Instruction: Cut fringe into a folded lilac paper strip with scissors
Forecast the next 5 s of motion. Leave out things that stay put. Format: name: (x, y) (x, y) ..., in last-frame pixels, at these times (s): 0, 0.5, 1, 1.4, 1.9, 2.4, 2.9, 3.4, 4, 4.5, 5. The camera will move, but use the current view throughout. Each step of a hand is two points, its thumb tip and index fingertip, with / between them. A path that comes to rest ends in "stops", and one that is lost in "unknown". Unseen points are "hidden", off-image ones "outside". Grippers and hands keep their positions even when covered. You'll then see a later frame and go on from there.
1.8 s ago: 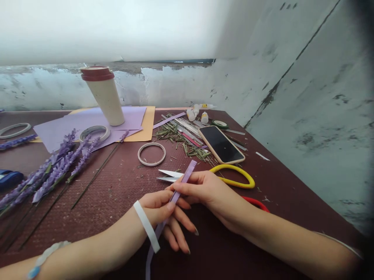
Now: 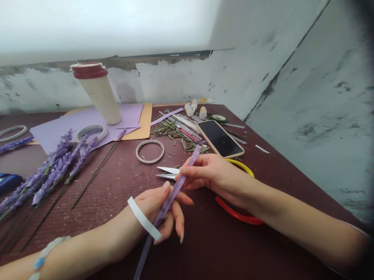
folded lilac paper strip: (172, 196) (174, 194) (173, 196) (171, 197) (171, 197) (172, 198) (172, 199) (172, 198) (167, 193) (162, 192) (161, 189)
left hand: (177, 181)/(192, 206) (182, 192)/(189, 206) (182, 196)/(188, 204) (189, 199)/(185, 203) (183, 198)/(187, 202) (178, 197)/(189, 200) (177, 200)/(191, 199) (183, 193)/(191, 198) (175, 188)/(183, 192) (173, 188)/(177, 187) (176, 187)/(175, 185)
right hand: (171, 175)/(180, 175) (168, 179)/(179, 174) (170, 169)/(176, 176) (171, 165)/(177, 171) (167, 183)/(177, 174) (167, 187)/(178, 177) (168, 187)/(179, 178) (168, 183)/(179, 178) (177, 183)/(181, 172) (215, 193)/(211, 181) (219, 192)/(218, 182)

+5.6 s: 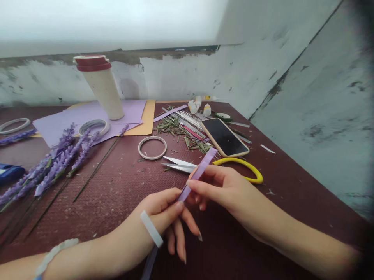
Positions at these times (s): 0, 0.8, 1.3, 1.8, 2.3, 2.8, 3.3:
left hand: (205, 201)/(192, 212) (206, 199)/(194, 210) (203, 196)/(195, 212) (191, 195)/(196, 209) (191, 196)/(198, 209) (195, 196)/(200, 207) (190, 193)/(196, 211)
right hand: (171, 192)/(186, 192) (170, 192)/(188, 193) (170, 191)/(188, 195) (182, 174)/(193, 183) (184, 176)/(194, 180) (185, 175)/(194, 181) (175, 194)/(187, 195)

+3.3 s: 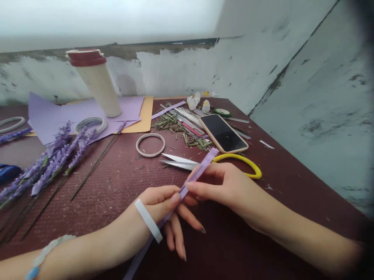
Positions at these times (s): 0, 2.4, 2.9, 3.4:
folded lilac paper strip: (181, 195) (154, 180) (153, 180) (157, 179)
scissors with red and yellow handles: (217, 170) hidden (239, 179) (223, 183)
left hand: (188, 190)/(194, 207) (178, 172)/(171, 179) (175, 173)/(167, 181) (178, 171)/(168, 196)

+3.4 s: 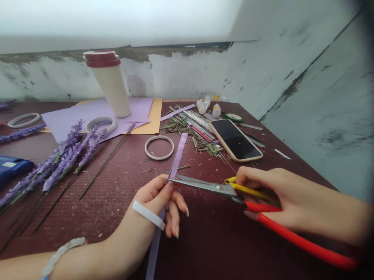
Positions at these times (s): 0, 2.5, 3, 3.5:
scissors with red and yellow handles: (237, 193) hidden hidden (226, 195)
left hand: (194, 179)/(181, 203) (200, 184)/(184, 212) (198, 180)/(185, 210) (202, 184)/(188, 212)

